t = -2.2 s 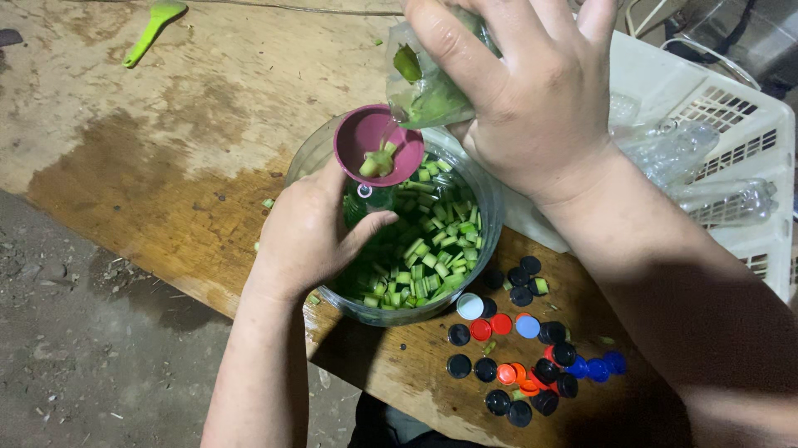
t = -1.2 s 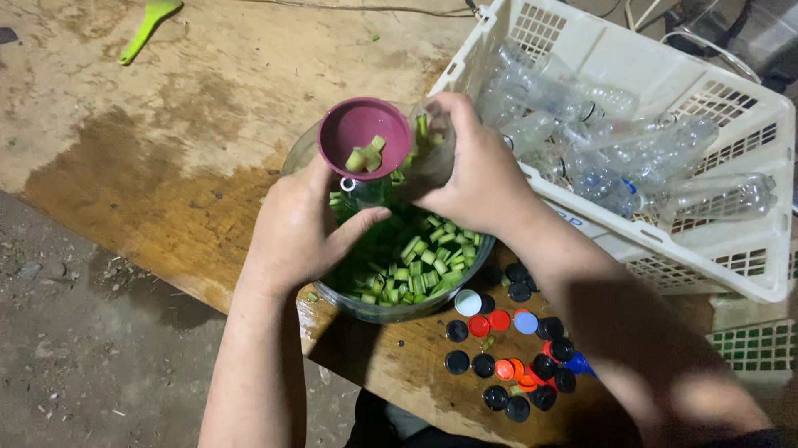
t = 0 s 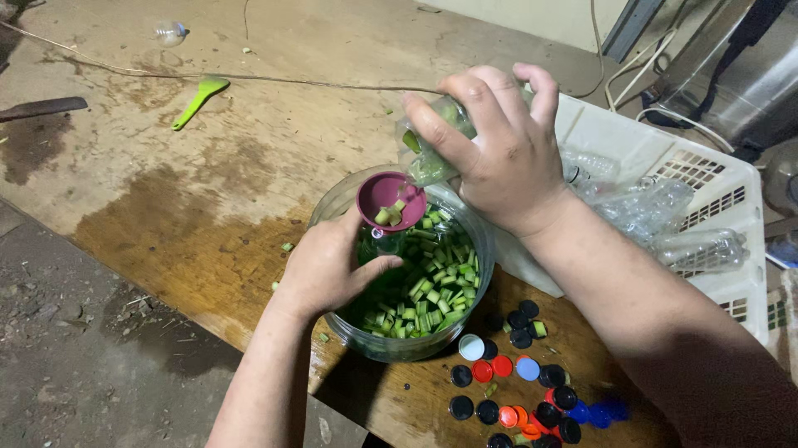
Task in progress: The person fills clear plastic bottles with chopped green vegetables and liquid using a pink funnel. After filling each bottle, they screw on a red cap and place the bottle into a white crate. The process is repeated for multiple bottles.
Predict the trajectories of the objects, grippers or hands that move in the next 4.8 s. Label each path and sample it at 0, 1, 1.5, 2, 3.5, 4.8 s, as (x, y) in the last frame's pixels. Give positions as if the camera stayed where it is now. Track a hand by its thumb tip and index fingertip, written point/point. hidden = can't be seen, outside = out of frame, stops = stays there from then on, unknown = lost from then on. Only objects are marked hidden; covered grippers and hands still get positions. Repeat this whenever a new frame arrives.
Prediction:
pink funnel: (390, 200) (388, 199) (371, 182) (387, 189) (418, 222) hidden
clear plastic scoop cup: (434, 139) (450, 128) (420, 246) (431, 283) stops
clear plastic bottle with red neck ring: (384, 246) (382, 244) (371, 234) (373, 242) (368, 228) (450, 224)
left hand: (398, 264)/(379, 193) (399, 261)/(380, 195) (394, 242)/(365, 186) (397, 250)/(379, 185) (385, 232)/(362, 186) (473, 236)/(451, 177)
right hand: (438, 136)/(412, 106) (433, 141)/(444, 81) (430, 293)/(435, 227) (378, 236)/(392, 132) (428, 230)/(432, 206) (464, 268)/(473, 255)

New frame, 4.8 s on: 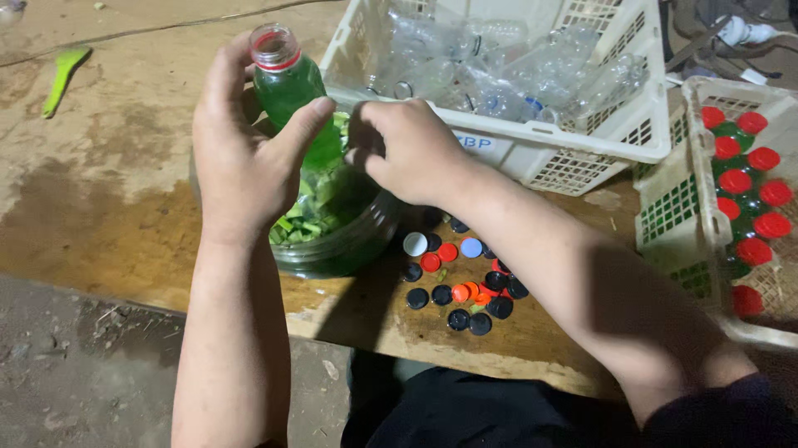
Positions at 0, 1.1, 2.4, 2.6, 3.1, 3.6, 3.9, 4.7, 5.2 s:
clear plastic bottle with red neck ring: (294, 97) (509, 211) (535, 278) (546, 284) (582, 307) (603, 336) (612, 335) (620, 333) outside
red bottle cap: hidden hidden (594, 248) (619, 246) (626, 293) (653, 347) (635, 328) (629, 314) outside
left hand: (326, 106)/(271, 40) (517, 234)/(504, 166) (538, 287)/(532, 235) (546, 296)/(543, 242) (578, 305)/(583, 259) (605, 354)/(615, 311) (613, 349)/(631, 309) (624, 322)/(618, 305) (758, 367)/(781, 301)
right hand: (352, 155)/(358, 140) (485, 298)/(475, 278) (575, 258)/(570, 227) (596, 255)/(591, 222) (608, 290)/(580, 258) (636, 344)/(600, 313) (596, 332)/(634, 309) (589, 301)/(618, 323) (734, 345)/outside

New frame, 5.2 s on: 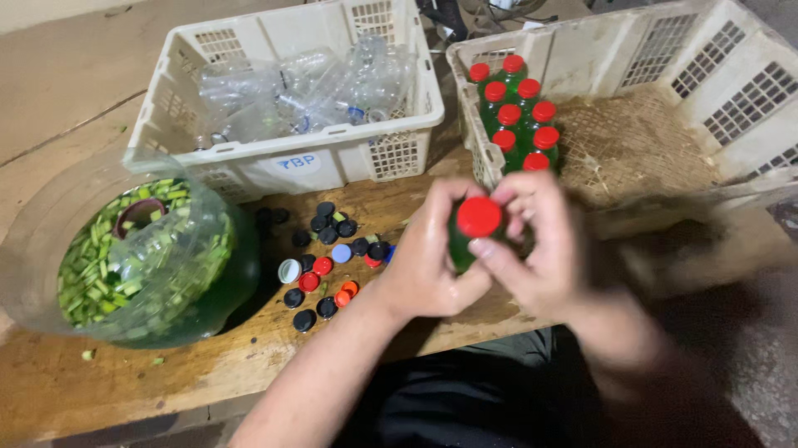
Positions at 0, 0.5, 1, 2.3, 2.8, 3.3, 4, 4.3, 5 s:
clear plastic bottle with red neck ring: (469, 243) (599, 126) (568, 172) (565, 192) (559, 190) (559, 190) hidden hidden hidden
red bottle cap: (479, 217) (617, 89) (577, 139) (578, 168) (569, 173) (569, 173) hidden hidden hidden
clear plastic bottle with blue neck ring: (324, 109) (324, 109) (324, 109) (324, 109) (324, 109) hidden hidden hidden (340, 122)
left hand: (490, 255)/(478, 200) (601, 152)/(598, 82) (554, 167)/(569, 124) (544, 144)/(559, 135) (527, 143)/(545, 130) (396, 75)/(401, 49) (348, 117)/(325, 79) (334, 106)/(317, 80) (308, 104)/(310, 101)
right hand: (474, 246)/(499, 200) (594, 121)/(619, 80) (564, 157)/(572, 137) (551, 182)/(564, 149) (561, 150)/(570, 138) (481, 87)/(496, 51) (354, 78)/(348, 63) (343, 132)/(339, 113) (334, 116)/(350, 98)

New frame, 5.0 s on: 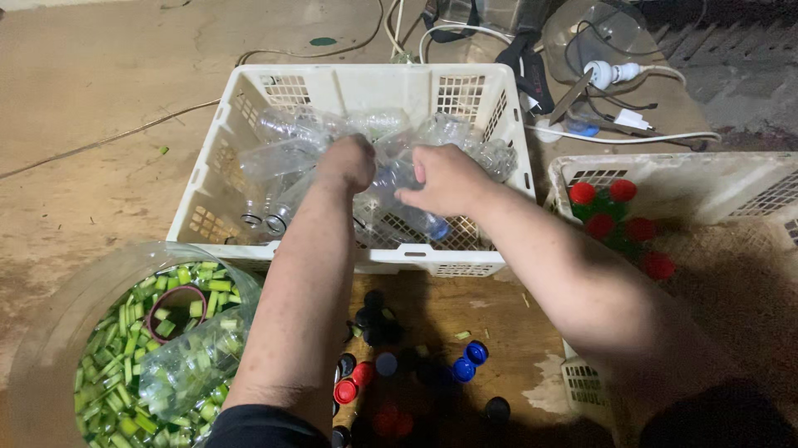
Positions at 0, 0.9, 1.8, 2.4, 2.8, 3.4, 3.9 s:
clear plastic bottle with red neck ring: hidden hidden hidden hidden hidden (403, 149) (420, 136)
clear plastic bottle with blue neck ring: (409, 207) (428, 174) (434, 208) (432, 189) (432, 193) (469, 229) (469, 229)
left hand: (368, 159)/(369, 154) (398, 188)/(383, 182) (373, 158)/(361, 153) (374, 208)/(355, 197) (370, 128)/(355, 115) (412, 171)/(403, 165) (417, 179)/(423, 176)
right hand: (403, 200)/(426, 181) (419, 145)/(440, 116) (410, 168)/(422, 114) (409, 173)/(421, 131) (412, 159)/(427, 118) (426, 120)/(441, 103) (436, 110)/(452, 93)

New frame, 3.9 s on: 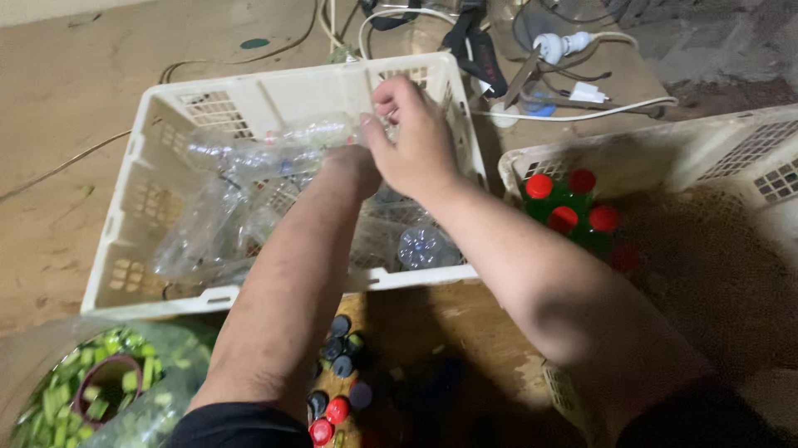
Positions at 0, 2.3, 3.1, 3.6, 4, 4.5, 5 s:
pink funnel: (110, 387) (110, 387) (143, 354) (163, 406) outside outside outside
clear plastic bottle with red neck ring: (364, 139) outside outside outside outside outside outside
left hand: (366, 186)/(374, 180) outside outside outside outside outside outside
right hand: (364, 117)/(378, 97) (315, 188)/(304, 156) (149, 355)/(119, 333) (140, 392)/(143, 373) (18, 430)/(11, 428) outside outside

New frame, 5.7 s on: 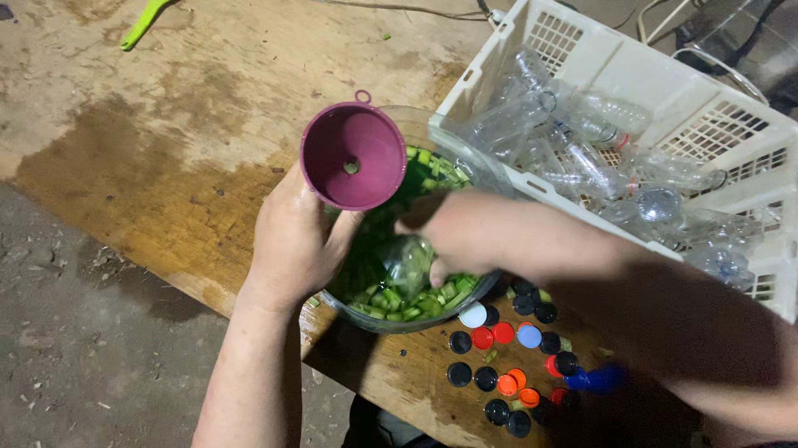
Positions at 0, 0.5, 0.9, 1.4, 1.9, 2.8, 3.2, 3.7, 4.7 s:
pink funnel: (353, 156) (343, 149) (342, 142) (341, 128) (370, 145) (371, 150) (362, 150) (361, 147) (358, 155)
clear plastic scoop cup: (409, 261) (412, 253) (413, 248) (431, 227) (474, 125) (438, 96) (428, 87) (424, 83) (419, 91)
clear plastic bottle with red neck ring: (332, 218) (334, 210) (337, 205) (339, 198) (350, 209) (355, 214) (351, 213) (355, 210) (352, 216)
left hand: (368, 199)/(350, 153) (369, 200)/(347, 141) (366, 197)/(345, 143) (366, 195)/(351, 158) (382, 208)/(362, 170) (386, 224)/(368, 174) (383, 221)/(364, 173) (380, 222)/(363, 172) (381, 224)/(365, 185)
right hand: (438, 284)/(400, 226) (436, 235)/(398, 212) (437, 266)/(390, 214) (448, 270)/(409, 208) (449, 188)/(459, 78) (423, 152)/(435, 29) (421, 142)/(426, 21) (436, 136)/(422, 13) (430, 141)/(417, 15)

